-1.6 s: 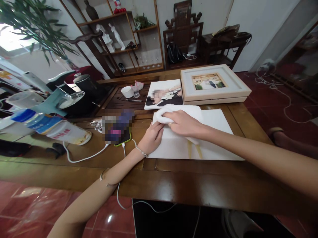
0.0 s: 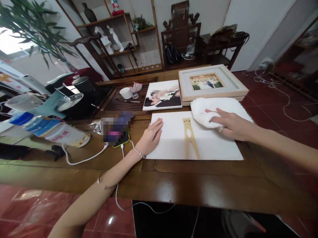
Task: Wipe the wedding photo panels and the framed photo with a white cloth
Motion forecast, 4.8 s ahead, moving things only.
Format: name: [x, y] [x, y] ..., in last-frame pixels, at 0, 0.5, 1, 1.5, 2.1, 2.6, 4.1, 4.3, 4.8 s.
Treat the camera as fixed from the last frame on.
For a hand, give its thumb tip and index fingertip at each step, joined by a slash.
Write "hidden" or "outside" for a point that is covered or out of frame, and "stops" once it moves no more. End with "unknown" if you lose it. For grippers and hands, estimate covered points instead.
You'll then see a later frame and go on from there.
white fluffy cloth: [219, 114] [229, 147] [222, 118] [229, 137] [232, 143] [208, 119] [190, 133] [188, 118] [192, 153]
right hand: [222, 127]/[206, 125] [237, 173]/[232, 179] [222, 133]/[210, 131] [229, 154]/[215, 155] [222, 162]/[212, 163] [197, 124]/[188, 123] [186, 155]/[173, 148] [180, 134]/[171, 128] [183, 183]/[172, 173]

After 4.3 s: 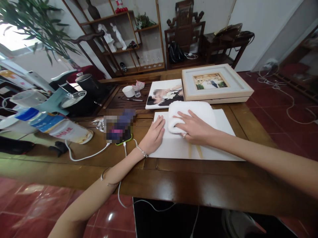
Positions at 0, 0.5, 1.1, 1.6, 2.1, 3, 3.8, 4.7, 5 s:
white fluffy cloth: [192, 118] [196, 152] [183, 129] [197, 138] [170, 116] hidden [224, 128] [232, 140] [205, 118]
left hand: [164, 129]/[168, 120] [162, 129]/[168, 120] [156, 120]/[160, 114] [165, 129]/[169, 122] [165, 130]/[170, 125] [166, 130]/[169, 122] stops
right hand: [184, 133]/[174, 127] [186, 183]/[175, 172] [176, 150]/[166, 146] [190, 157]/[181, 159] [157, 114]/[155, 117] unknown

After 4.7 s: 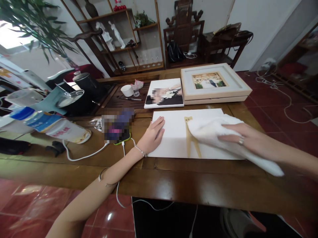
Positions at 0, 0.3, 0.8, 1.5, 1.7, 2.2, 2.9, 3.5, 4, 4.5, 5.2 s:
white fluffy cloth: [230, 139] [203, 117] [200, 157] [191, 132] [194, 156] [184, 119] [195, 135] [165, 113] [217, 114] [229, 132] [220, 116]
left hand: [164, 130]/[168, 121] [164, 130]/[168, 121] [164, 130]/[168, 121] [162, 128]/[165, 119] [162, 128]/[166, 120] [158, 122]/[162, 114] [164, 129]/[167, 120] [164, 129]/[170, 123] [165, 131]/[168, 121] [165, 131]/[167, 120] unknown
right hand: [219, 136]/[214, 134] [192, 115]/[188, 118] [193, 185]/[186, 180] [180, 154]/[173, 148] [180, 188]/[173, 178] [171, 134]/[166, 128] [178, 152]/[174, 149] [152, 112]/[154, 117] [206, 112]/[206, 114] [229, 151]/[217, 152] [221, 125]/[216, 127]

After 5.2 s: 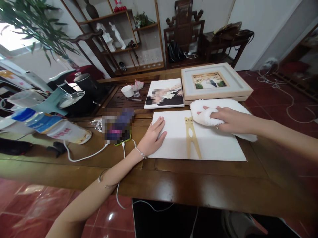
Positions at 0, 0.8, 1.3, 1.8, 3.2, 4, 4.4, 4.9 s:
white fluffy cloth: [221, 116] [222, 119] [232, 146] [213, 118] [191, 131] [189, 116] [182, 155] [183, 120]
right hand: [222, 126]/[217, 127] [215, 137]/[210, 135] [226, 169]/[214, 166] [199, 127]/[191, 125] [184, 151]/[174, 148] [175, 127]/[169, 123] [177, 185]/[169, 177] [167, 118]/[166, 121]

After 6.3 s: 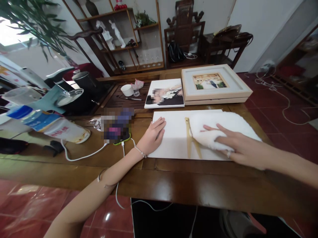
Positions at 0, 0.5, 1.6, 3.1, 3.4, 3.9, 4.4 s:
white fluffy cloth: [224, 131] [222, 122] [228, 137] [193, 117] [190, 128] [193, 134] [178, 135]
left hand: [164, 130]/[169, 123] [164, 131]/[169, 123] [164, 131]/[168, 122] [163, 130]/[168, 122] [163, 130]/[169, 121] [163, 130]/[168, 122] [152, 119]/[157, 112]
right hand: [225, 150]/[214, 150] [222, 140]/[216, 142] [227, 161]/[220, 162] [182, 125]/[175, 122] [178, 147]/[171, 141] [182, 154]/[174, 146] [167, 158]/[161, 153]

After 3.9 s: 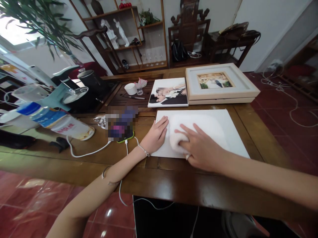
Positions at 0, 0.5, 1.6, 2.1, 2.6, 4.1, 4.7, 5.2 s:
white fluffy cloth: [198, 134] [182, 134] [184, 114] [232, 118] [226, 117] [234, 137] [207, 136] [199, 123]
left hand: [166, 129]/[172, 121] [157, 117]/[161, 111] [168, 130]/[174, 123] [168, 131]/[173, 122] stops
right hand: [186, 153]/[178, 145] [170, 158]/[165, 152] [175, 112]/[174, 116] [227, 128]/[225, 131] [216, 135]/[212, 134] [227, 159]/[221, 159] [198, 158]/[186, 153] [194, 139]/[185, 137]

